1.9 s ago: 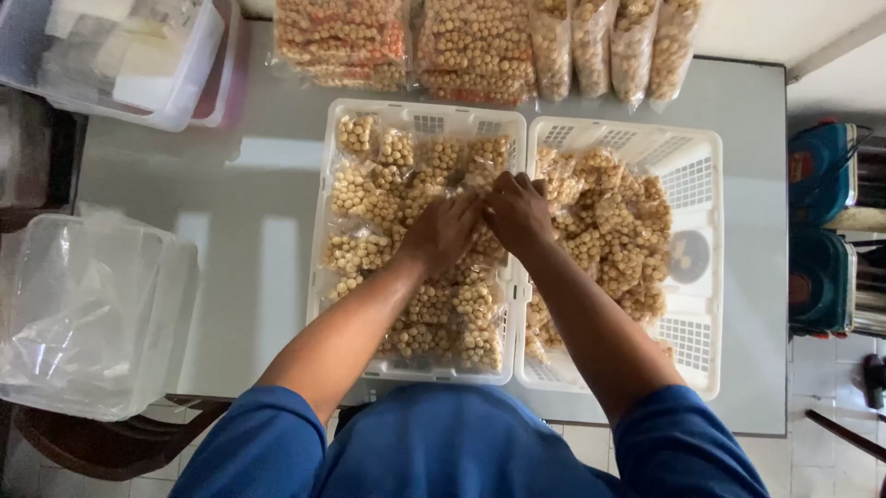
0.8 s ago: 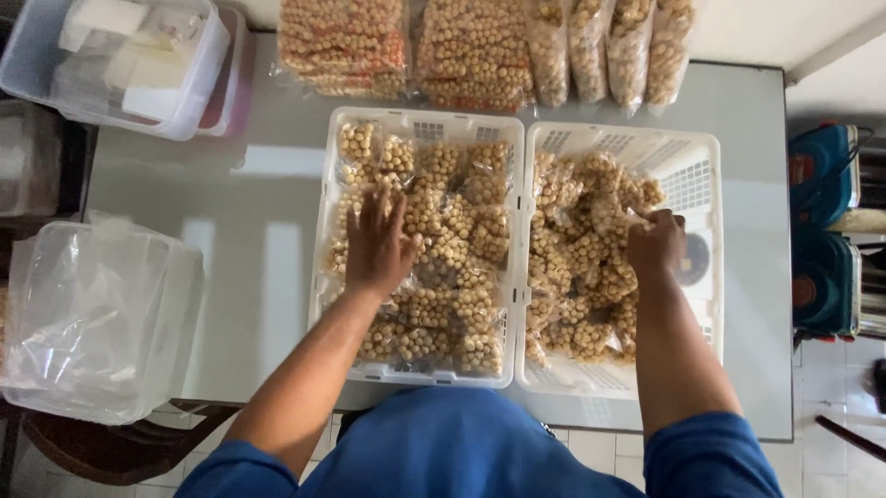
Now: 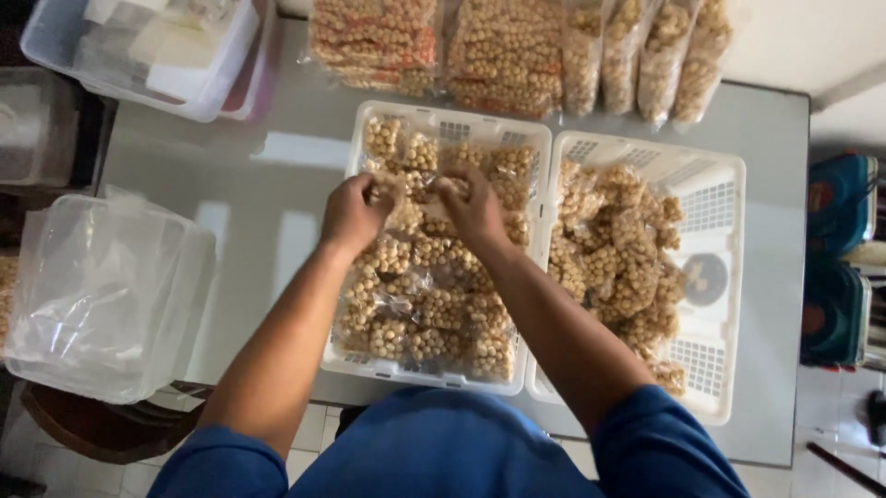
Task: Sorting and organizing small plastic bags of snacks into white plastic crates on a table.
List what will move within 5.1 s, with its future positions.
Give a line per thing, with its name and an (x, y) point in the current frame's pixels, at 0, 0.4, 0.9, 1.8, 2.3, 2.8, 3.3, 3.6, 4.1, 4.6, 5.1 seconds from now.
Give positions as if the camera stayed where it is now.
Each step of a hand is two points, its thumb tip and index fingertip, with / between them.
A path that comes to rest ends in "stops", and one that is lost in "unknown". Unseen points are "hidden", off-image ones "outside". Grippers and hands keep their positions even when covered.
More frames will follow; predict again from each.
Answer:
small clear bag of round snacks: (393, 198) (371, 163) stops
small clear bag of round snacks: hidden hidden hidden hidden hidden hidden hidden (584, 187) (592, 189) (483, 219) (430, 198)
small clear bag of round snacks: hidden hidden hidden hidden hidden (622, 184) (622, 184) (622, 184) (621, 183) (508, 208) (485, 178)
left hand: (399, 196)/(391, 190) (371, 169)/(363, 156) (426, 201)/(425, 199) (457, 218)/(460, 181) (470, 216)/(475, 177) (469, 224)/(469, 184) (473, 219)/(468, 180) (453, 226)/(449, 178) (481, 232)/(479, 192) (486, 244)/(489, 202) (429, 192)/(428, 187)
right hand: (432, 185)/(440, 174) (548, 160)/(551, 144) (586, 235)/(621, 203) (537, 175)/(529, 158) (600, 192)/(609, 194) (554, 174)/(552, 154) (549, 231)/(576, 181) (554, 235)/(558, 190) (596, 216)/(606, 199) (504, 225)/(502, 206) (474, 190)/(473, 192)

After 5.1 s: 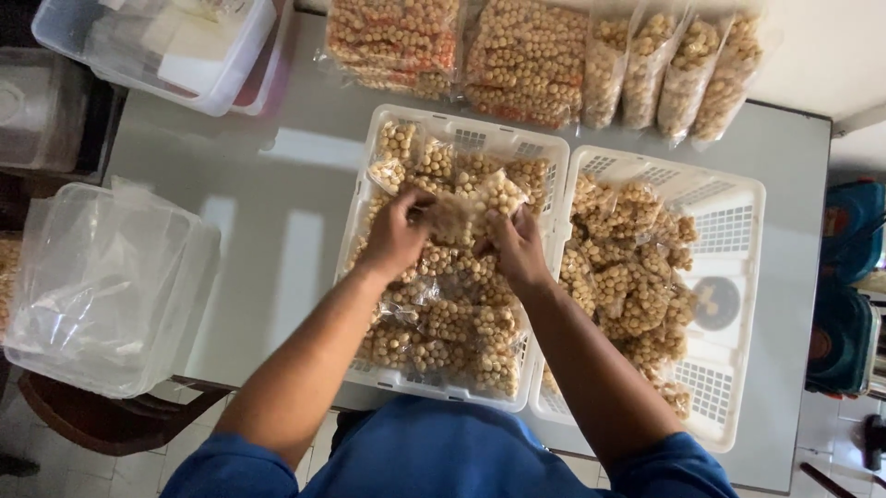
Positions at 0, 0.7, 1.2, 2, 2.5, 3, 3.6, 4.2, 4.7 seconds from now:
small clear bag of round snacks: (446, 217) (408, 146) (414, 145) (398, 138) stops
small clear bag of round snacks: (501, 196) (456, 159) (474, 165) stops
small clear bag of round snacks: hidden hidden hidden hidden (608, 201) (614, 177) (456, 167) (390, 207) (386, 223)
small clear bag of round snacks: hidden hidden hidden (638, 196) (634, 199) (643, 186) (529, 161) (523, 154) (516, 165)
left hand: (444, 208)/(442, 203) (431, 153)/(420, 125) (417, 150)/(413, 135) (481, 192)/(492, 166) (481, 209)/(484, 177) (536, 201)/(535, 157) (489, 186)/(474, 165) (418, 231)/(410, 214) (414, 245)/(409, 233)
right hand: (489, 208)/(487, 209) (452, 166)/(451, 173) (483, 147)/(487, 115) (615, 208)/(661, 176) (600, 195)/(627, 193) (625, 185)/(646, 182) (522, 164)/(531, 154) (533, 122)/(543, 124) (527, 165)/(530, 165)

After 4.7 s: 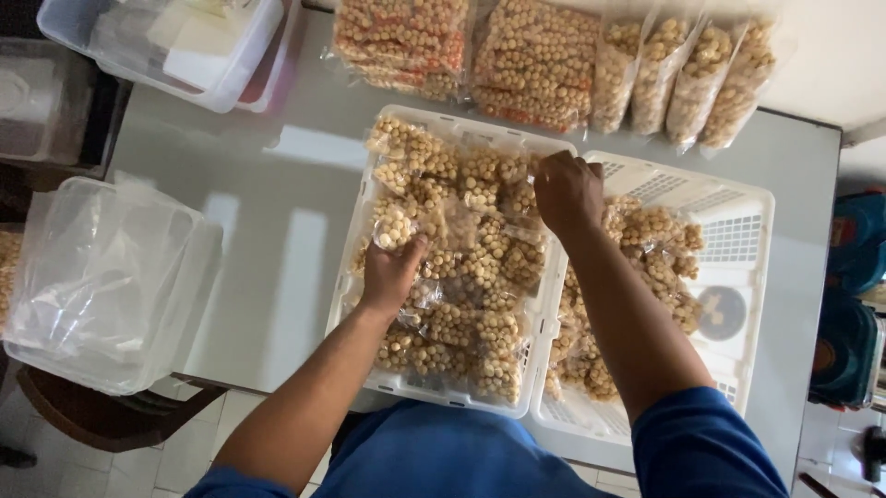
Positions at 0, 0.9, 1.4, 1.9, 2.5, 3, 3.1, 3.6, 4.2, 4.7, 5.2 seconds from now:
small clear bag of round snacks: (395, 228) (376, 264) (483, 305) (382, 333) (357, 360) (371, 345) (374, 343) (369, 355) stops
small clear bag of round snacks: (526, 173) (530, 174) (543, 181) stops
small clear bag of round snacks: hidden hidden (535, 304) (564, 374) (460, 369) (431, 361) (434, 363) (439, 373) stops
small clear bag of round snacks: hidden hidden hidden hidden hidden (609, 424) (609, 424) (614, 383) (490, 395) (501, 380) (500, 378)
small clear bag of round snacks: hidden hidden (669, 411) (669, 411) (669, 411) (669, 411) (669, 411) (669, 411) (669, 411) (669, 411) (652, 403)
left hand: (423, 251)/(417, 239) (410, 277)/(397, 255) (505, 324)/(492, 308) (398, 350)/(375, 330) (372, 366)/(351, 335) (401, 351)/(390, 344) (401, 345)/(394, 337) (421, 385)/(418, 371) (465, 420)/(475, 387) (488, 384)/(505, 357) (508, 392)/(527, 352)
right hand: (538, 174)/(541, 174) (506, 190)/(508, 181) (543, 312)/(541, 290) (544, 384)/(556, 365) (447, 390)/(460, 341) (428, 377)/(441, 355) (438, 374)/(444, 352) (604, 388)/(609, 361) (484, 432)/(494, 386) (546, 400)/(546, 371) (615, 404)/(668, 386)

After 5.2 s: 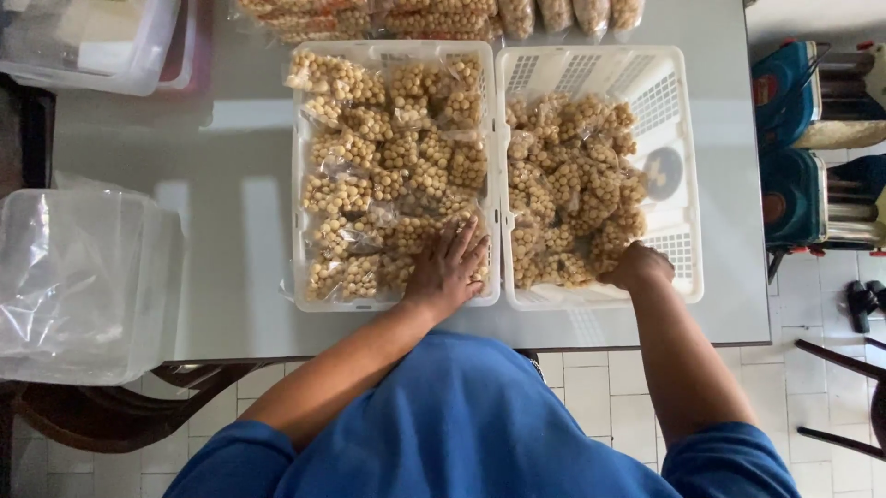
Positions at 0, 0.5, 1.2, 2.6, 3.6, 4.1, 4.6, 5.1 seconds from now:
small clear bag of round snacks: (619, 270) (605, 260) (566, 234) (342, 222) (312, 227) (324, 228) stops
small clear bag of round snacks: hidden hidden hidden (424, 268) (451, 228) (456, 236) (451, 240) (455, 233)
left hand: (480, 284)/(486, 239) (387, 343)/(410, 328) (426, 293)/(433, 275) (366, 230)/(352, 209) (417, 238)/(404, 221) (347, 233)/(335, 203) (420, 258)/(426, 213) (442, 276)/(438, 239)
right hand: (588, 282)/(633, 255) (579, 272)/(613, 251) (562, 243)/(575, 235) (422, 246)/(419, 245) (459, 216)/(438, 195) (473, 223)/(473, 207) (466, 245)/(459, 228) (586, 210)/(645, 175)

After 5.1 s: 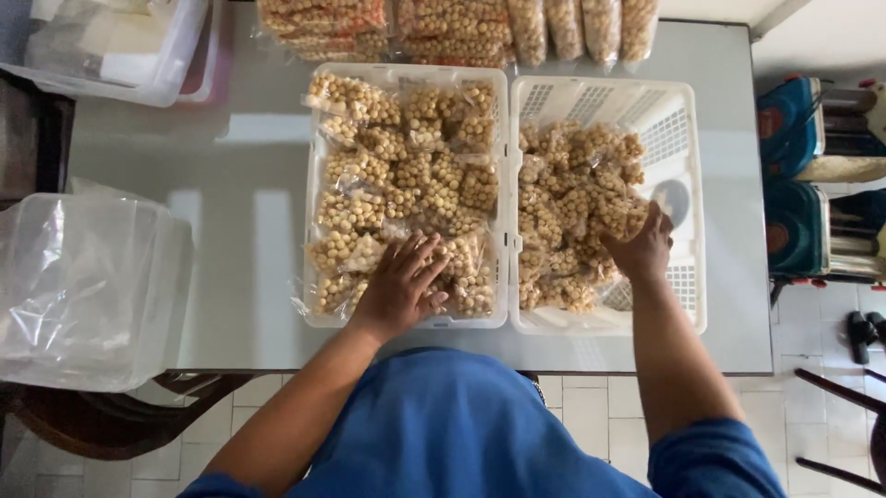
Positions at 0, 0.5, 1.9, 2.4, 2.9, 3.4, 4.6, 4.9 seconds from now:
small clear bag of round snacks: (623, 221) (611, 214) (507, 227) (452, 252) (360, 210) (344, 206) stops
small clear bag of round snacks: hidden hidden (526, 214) (471, 237) (486, 235) (466, 245) (403, 207) (400, 202)
small clear bag of round snacks: hidden hidden (540, 210) (484, 236) (505, 228) (490, 234) (497, 226) (466, 211)
left hand: (450, 296)/(448, 260) (434, 304)/(441, 276) (329, 213)/(311, 198) (454, 276)/(440, 261) (357, 213)/(347, 207) (454, 258)/(451, 226) (397, 213)/(395, 212) (385, 201)/(392, 185)
right hand: (593, 235)/(652, 203) (596, 234)/(631, 202) (518, 231)/(529, 197) (480, 245)/(473, 238) (513, 225)/(495, 225) (496, 231)/(475, 227) (481, 238)/(503, 206) (445, 219)/(461, 198)

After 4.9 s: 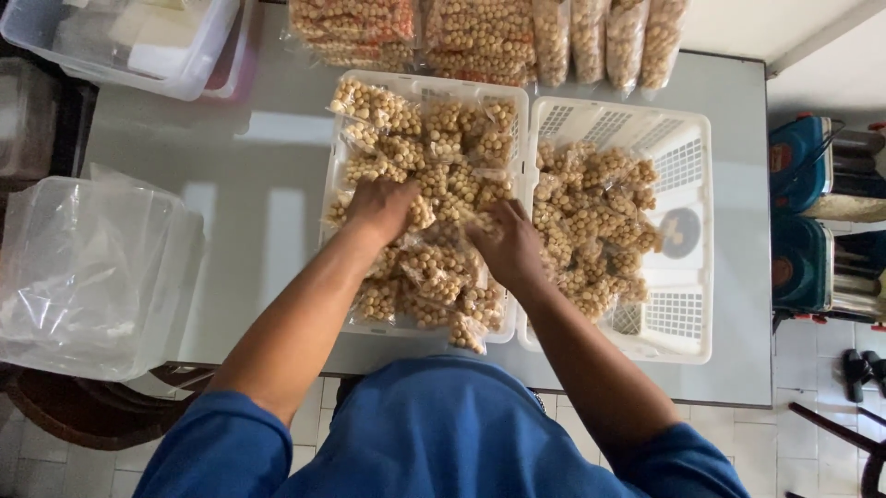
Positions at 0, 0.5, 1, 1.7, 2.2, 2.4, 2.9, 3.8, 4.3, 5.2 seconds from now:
small clear bag of round snacks: (483, 224) (488, 200) (497, 192) (497, 192) (497, 192) (497, 192) (497, 192) (497, 192) hidden hidden
small clear bag of round snacks: (468, 333) (468, 333) (464, 338) (487, 251) (351, 162) stops
small clear bag of round snacks: hidden hidden hidden hidden (598, 284) (593, 278) (594, 278) (482, 234) (396, 156) (398, 156)
small clear bag of round snacks: hidden hidden hidden hidden hidden hidden (611, 265) (521, 248) (474, 191) (495, 169)
left hand: (401, 208)/(409, 193) (441, 299)/(433, 275) (488, 231)/(491, 207) (510, 285)/(496, 258) (367, 174)/(343, 170) (360, 176)/(337, 174) (392, 210)/(364, 170) (515, 249)/(493, 249) (397, 176)/(398, 155) (446, 200)/(451, 180)
right hand: (460, 230)/(477, 211) (469, 228)/(480, 217) (469, 344)/(474, 335) (518, 258)/(516, 246) (566, 295)/(607, 259) (568, 294)/(598, 273) (590, 290)/(605, 277) (510, 252)/(515, 225) (453, 211)/(464, 181) (490, 169)/(500, 140)

